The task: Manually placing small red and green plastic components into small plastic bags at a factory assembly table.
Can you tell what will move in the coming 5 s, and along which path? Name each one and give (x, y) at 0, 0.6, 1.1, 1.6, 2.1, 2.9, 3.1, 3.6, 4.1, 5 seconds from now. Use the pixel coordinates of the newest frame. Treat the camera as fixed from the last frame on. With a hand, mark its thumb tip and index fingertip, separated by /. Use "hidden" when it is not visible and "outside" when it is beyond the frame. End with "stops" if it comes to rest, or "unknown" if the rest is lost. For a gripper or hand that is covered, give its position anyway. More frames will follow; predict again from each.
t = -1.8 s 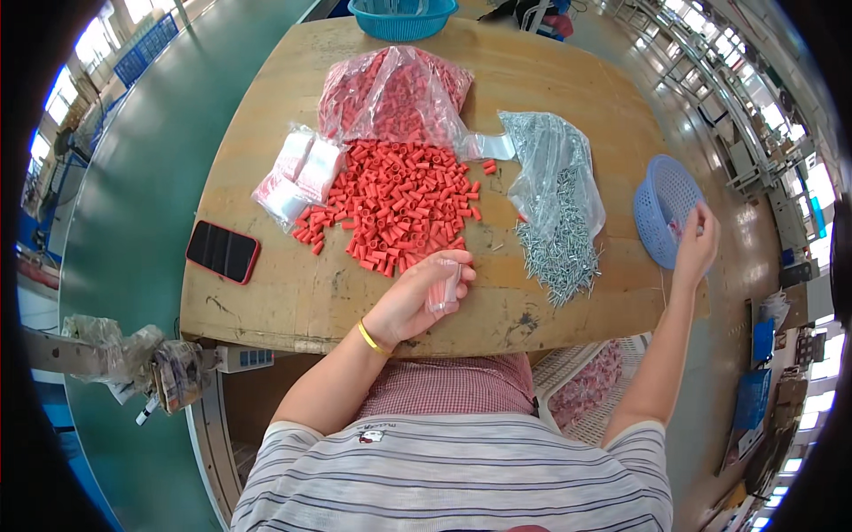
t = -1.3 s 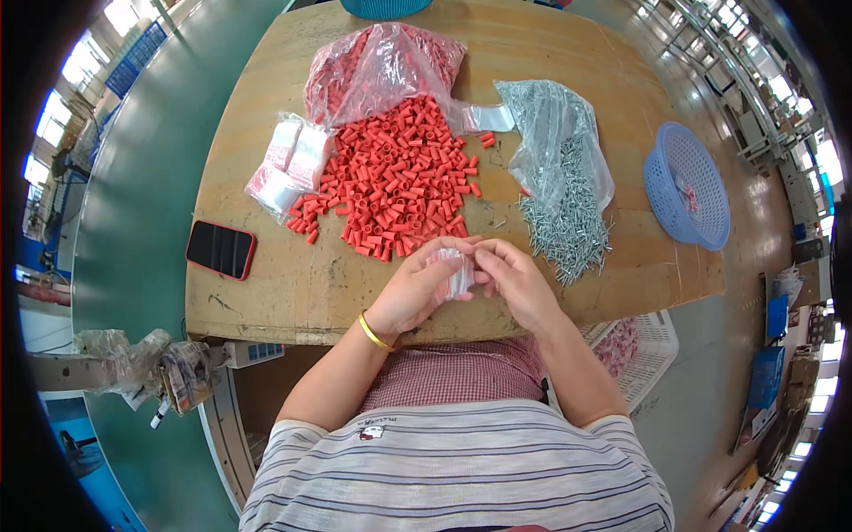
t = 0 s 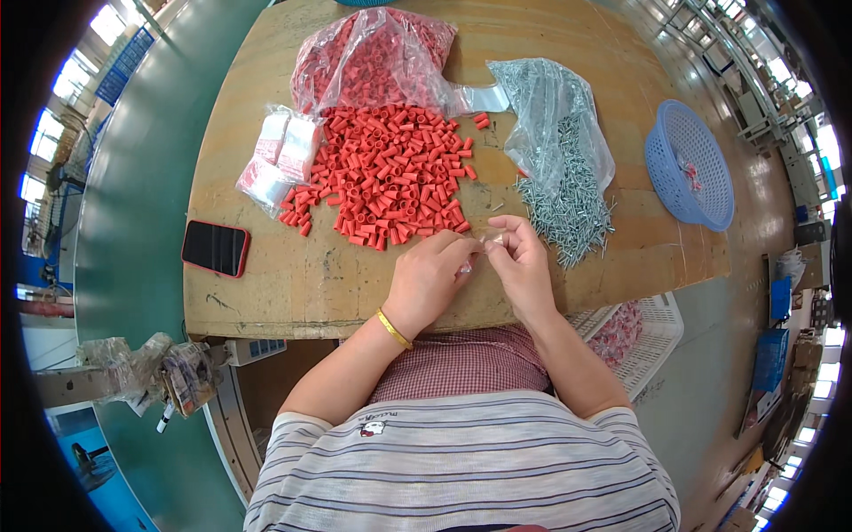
bunch of empty clear bags: (463, 269) (442, 252) (443, 260) (425, 262) (411, 253) (414, 258) (413, 264) (439, 256) (452, 268) (452, 261)
small clear zip bag: (487, 243) (468, 245) (471, 252) (459, 252) (439, 247) (453, 246) (443, 251) (469, 247) (467, 256) (475, 249)
left hand: (470, 266)/(475, 250) (466, 256)/(457, 252) (470, 269)/(464, 259) (445, 266)/(447, 261) (438, 261)/(437, 258) (439, 262)/(437, 259) (438, 262)/(430, 264) (461, 261)/(448, 261) (467, 263)/(457, 261) (468, 257)/(462, 253)
right hand: (488, 246)/(491, 224) (480, 249)/(484, 244) (479, 250)/(477, 238) (467, 251)/(469, 248) (456, 252)/(457, 249) (470, 250)/(466, 248) (457, 258)/(454, 253) (475, 259)/(487, 254) (473, 257)/(483, 252) (481, 258)/(487, 253)

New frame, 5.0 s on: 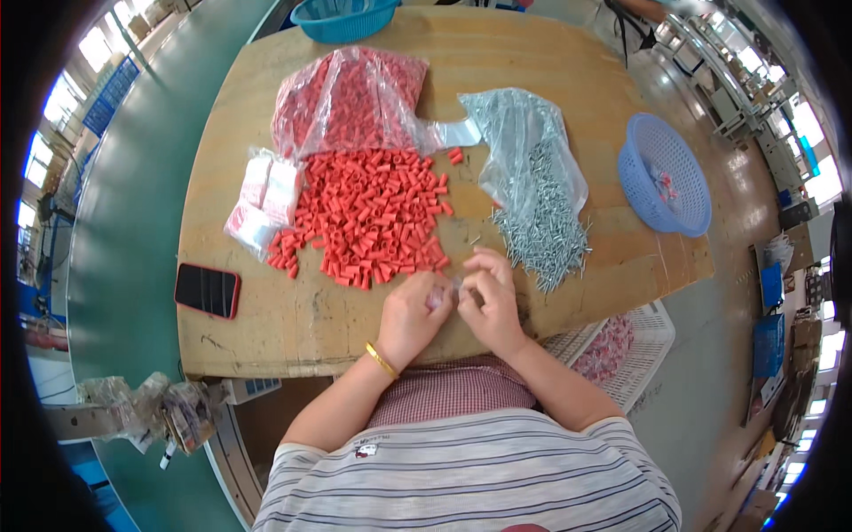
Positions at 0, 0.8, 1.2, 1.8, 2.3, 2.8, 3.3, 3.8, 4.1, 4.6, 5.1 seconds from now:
bunch of empty clear bags: (435, 298) (438, 300) (434, 296) (435, 298) (440, 304) (440, 303) (433, 307) (437, 306) (441, 310) (442, 314) (436, 306)
small clear zip bag: (457, 285) (456, 283) (455, 279) (453, 280) (459, 282) (458, 284) (457, 277) (466, 268) (467, 275) (469, 281) (459, 274)
right hand: (463, 293)/(468, 288) (461, 293)/(466, 290) (461, 290)/(467, 286) (457, 294)/(464, 293) (465, 289)/(470, 289) (462, 293)/(469, 293) (466, 282)/(467, 285) (509, 205)/(509, 203) (502, 212)/(503, 210) (496, 201)/(494, 197) (464, 176)/(462, 173)

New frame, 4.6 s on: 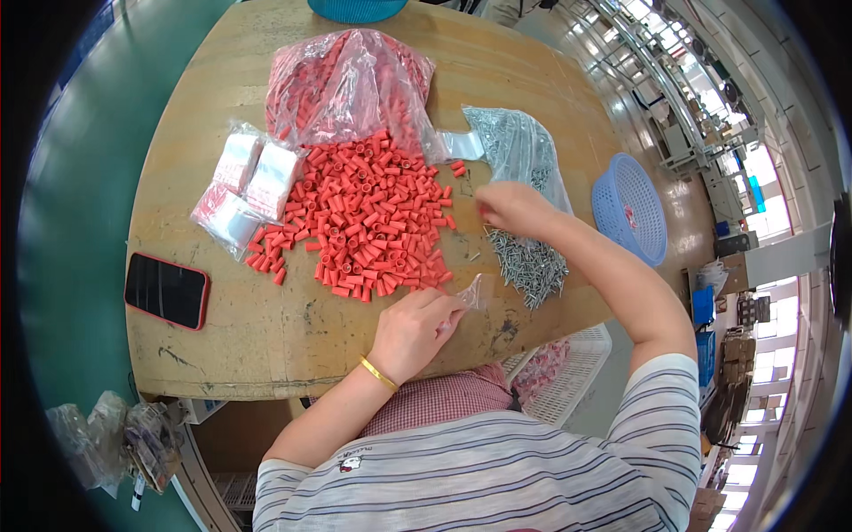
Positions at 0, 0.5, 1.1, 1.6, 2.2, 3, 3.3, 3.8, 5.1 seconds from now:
bunch of empty clear bags: (443, 326) (435, 317) (447, 323) (451, 323) (443, 322) (441, 313) (447, 309) (450, 318) (420, 287)
small silver screws: hidden hidden hidden hidden hidden (474, 245) (472, 277) (476, 295) hidden
left hand: (459, 314)/(460, 309) (450, 308)/(450, 300) (451, 309)/(457, 300) (458, 312)/(463, 304) (458, 317)/(461, 309) (457, 309)/(457, 300) (456, 304)/(460, 294) (453, 309)/(467, 299) (450, 286)/(449, 284)
right hand: (487, 214)/(486, 210) (459, 185)/(457, 181) (479, 298)/(475, 286) (489, 301)/(473, 282) (484, 238)/(487, 222) (481, 248)/(480, 242) (483, 283)/(480, 276) (488, 297)/(485, 290) (478, 285)/(473, 287)

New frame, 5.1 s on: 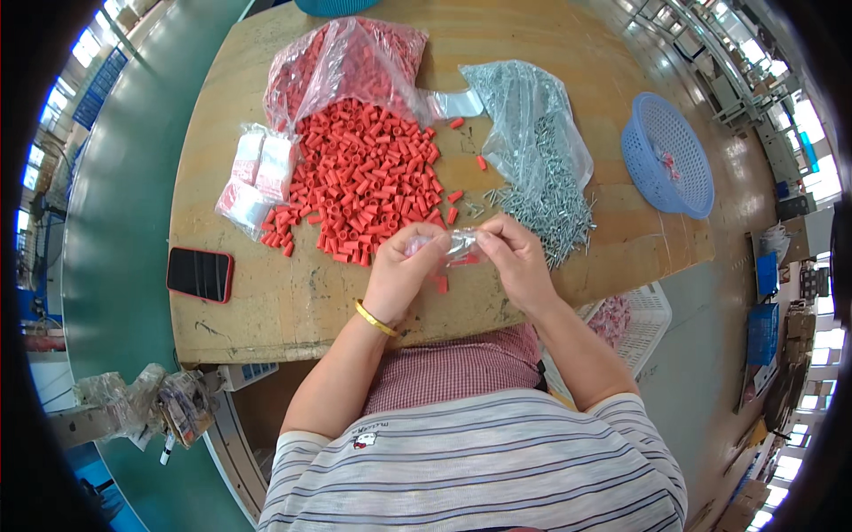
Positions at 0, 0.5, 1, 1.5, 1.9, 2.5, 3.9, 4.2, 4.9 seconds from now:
lavender plastic basket: (668, 156) (668, 156) (668, 156) (668, 156) (668, 156) (668, 156) (647, 137) (602, 70) (595, 57)
bunch of empty clear bags: (417, 246) (419, 246) (429, 246) (429, 243) (397, 264) (396, 263) (412, 255) (414, 257) (439, 238)
small clear zip bag: (461, 246) (453, 250) (561, 191) (644, 153) (672, 170) hidden hidden hidden hidden
small red plastic caps: (467, 258) (514, 224) (554, 194) hidden hidden hidden hidden hidden hidden
left hand: (446, 243)/(449, 242) (449, 245)/(452, 247) (445, 244)/(459, 230) (446, 250)/(448, 235) (407, 269)/(401, 259) (395, 257)/(389, 252) (417, 252)/(409, 249) (424, 252)/(425, 245) (464, 245)/(457, 239)
right hand: (480, 241)/(476, 245) (468, 241)/(469, 242) (587, 178)/(583, 180) (644, 155)/(644, 151) (675, 173)/(677, 165) (654, 177)/(650, 165) (683, 175)/(689, 171) (636, 102)/(640, 100) (458, 269)/(465, 253)

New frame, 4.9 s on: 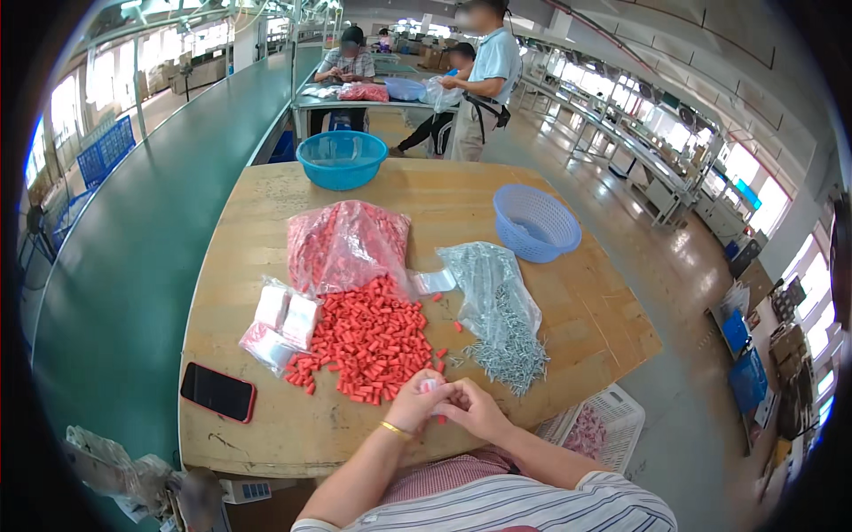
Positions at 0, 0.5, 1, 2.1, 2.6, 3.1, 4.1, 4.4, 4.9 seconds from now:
bunch of empty clear bags: (429, 386) (438, 394) (440, 386) (427, 383) (429, 390) (433, 392) (433, 393) (436, 398) (440, 408)
left hand: (449, 390)/(443, 385) (456, 391)/(454, 385) (450, 387)/(450, 381) (449, 387)/(446, 383) (451, 390)/(446, 391) (455, 399)/(450, 401) (452, 395)/(447, 395) (451, 399)/(447, 393) (449, 406)/(455, 398)
right hand: (446, 408)/(450, 396) (465, 392)/(462, 394) (462, 387)/(461, 387) (461, 383)/(458, 387) (463, 386)/(458, 388) (465, 385)/(459, 379) (465, 397)/(467, 396) stops

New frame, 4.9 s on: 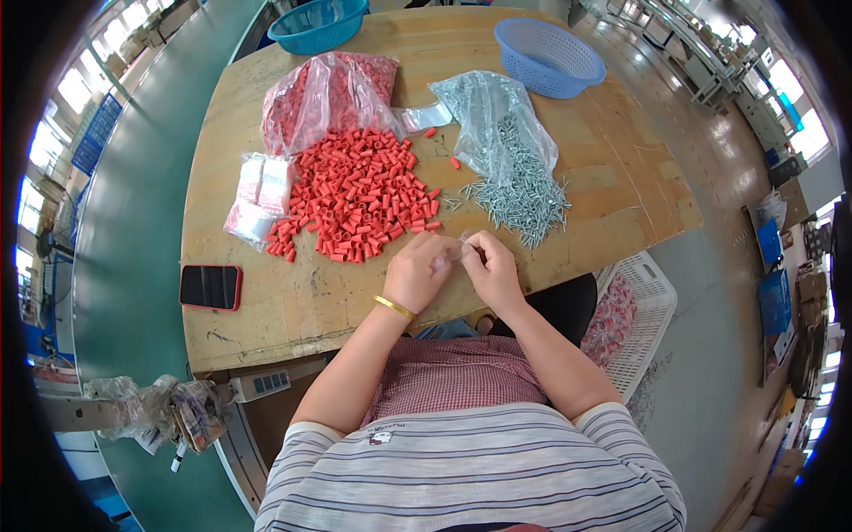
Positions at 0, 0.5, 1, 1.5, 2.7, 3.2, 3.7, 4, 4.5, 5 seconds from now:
bunch of empty clear bags: (438, 263) (440, 288) (442, 282) (435, 256) (436, 278) (435, 273) stops
small clear zip bag: (465, 246) (474, 271) (463, 272) (455, 240) (459, 261) (456, 264) (464, 253) stops
small red plastic cap: hidden hidden hidden (460, 222) (459, 260) (460, 257) stops
left hand: (449, 260)/(455, 250) (460, 287)/(458, 281) (452, 280)/(446, 272) (446, 255)/(443, 247) (452, 272)/(453, 264) stops
right hand: (466, 251)/(470, 253) (469, 228)/(466, 220) (453, 230)/(449, 220) (462, 239)/(463, 220) (441, 237)/(435, 226) (471, 257)/(467, 248) (470, 208)/(472, 201) (472, 199)/(472, 192) (484, 206)/(482, 198) (466, 202)/(467, 197)

